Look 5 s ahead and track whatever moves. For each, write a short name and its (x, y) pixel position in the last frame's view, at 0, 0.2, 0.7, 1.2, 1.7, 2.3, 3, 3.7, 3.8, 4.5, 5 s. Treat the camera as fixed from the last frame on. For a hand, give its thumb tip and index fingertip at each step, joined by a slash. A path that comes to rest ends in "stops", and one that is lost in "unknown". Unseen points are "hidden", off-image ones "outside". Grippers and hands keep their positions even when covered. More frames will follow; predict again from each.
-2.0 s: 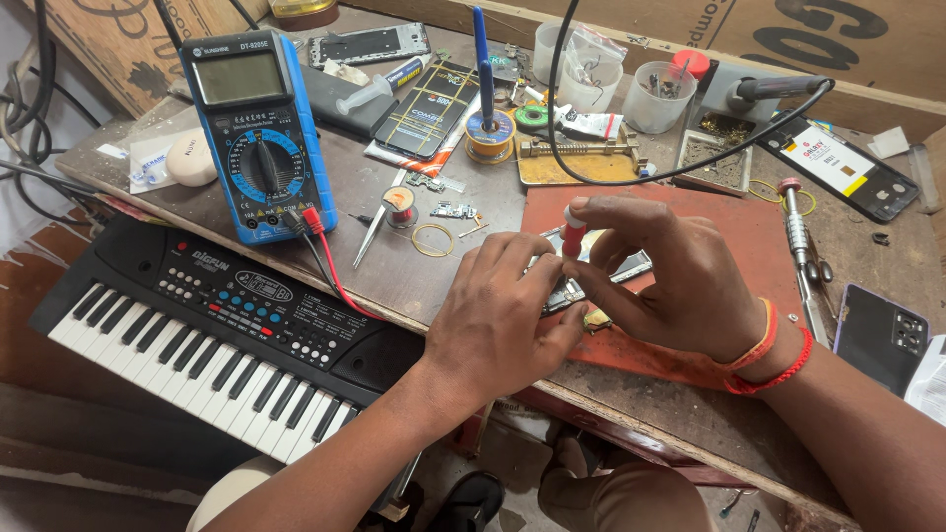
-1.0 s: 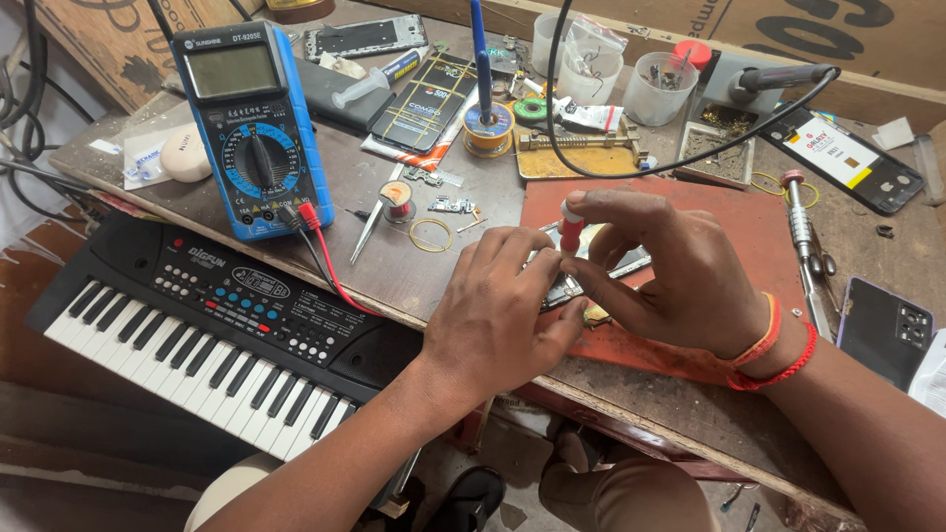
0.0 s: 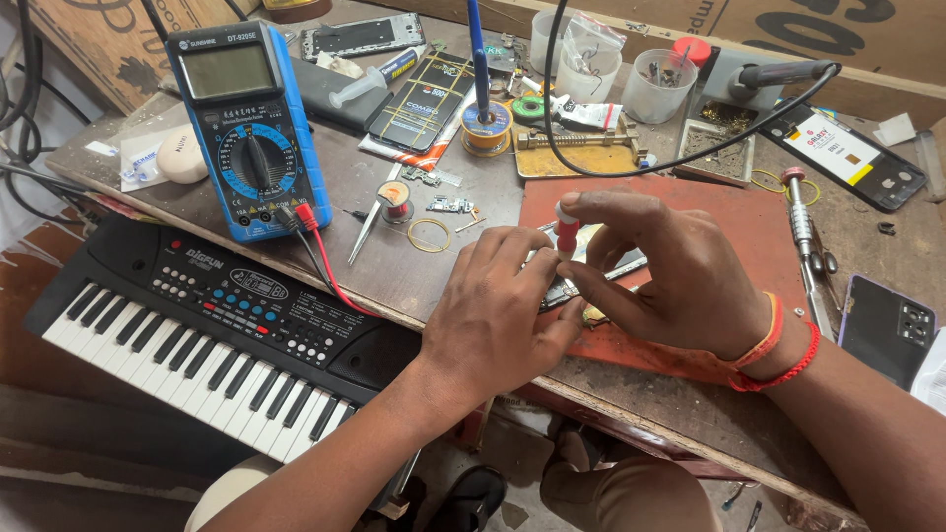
red-handled precision screwdriver: (566, 238) (566, 238) (566, 238) (566, 238) (562, 248) (562, 250) (561, 249) (563, 260) (559, 268) (562, 261) (616, 203)
left hand: (575, 309)/(558, 259) (576, 310)/(557, 261) (576, 311)/(558, 261) (576, 307)/(556, 261) (569, 312)/(557, 260) (569, 315)/(557, 261) (570, 314)/(556, 260) (567, 317)/(557, 269) (562, 317)/(556, 270) (572, 316)/(553, 280) (577, 310)/(563, 255)
right hand: (568, 271)/(580, 205) (568, 272)/(577, 206) (568, 274)/(579, 206) (569, 273)/(576, 207) (562, 283)/(565, 219) (561, 286)/(564, 221) (560, 285)/(563, 218) (556, 298)/(557, 234) (554, 304)/(552, 244) (564, 287)/(561, 236) (605, 223)/(645, 163)

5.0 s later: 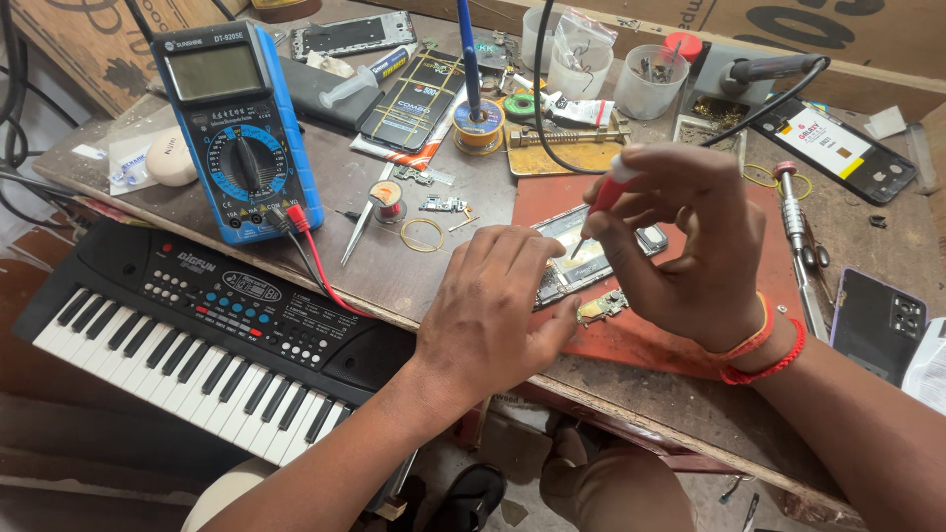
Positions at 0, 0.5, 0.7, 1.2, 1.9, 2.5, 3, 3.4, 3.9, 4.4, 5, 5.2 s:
red-handled precision screwdriver: (605, 199) (621, 195) (615, 198) (600, 197) (601, 199) (600, 200) (606, 207) (602, 209) (594, 222) (579, 239) stops
left hand: (569, 307)/(554, 252) (562, 301)/(546, 243) (561, 299)/(543, 240) (559, 302)/(542, 240) (559, 300)/(543, 238) (561, 300)/(544, 240) (560, 301)/(542, 237) (560, 302)/(545, 244) (565, 302)/(546, 242) (567, 307)/(548, 260) stops
right hand: (594, 219)/(632, 159) (611, 211)/(657, 154) (608, 215)/(649, 156) (594, 219)/(632, 162) (593, 220)/(631, 162) (592, 222)/(629, 164) (594, 225)/(638, 165) (590, 229)/(635, 166) (583, 241)/(626, 178) (570, 258)/(601, 201) (570, 254)/(601, 195) (571, 254)/(603, 193)

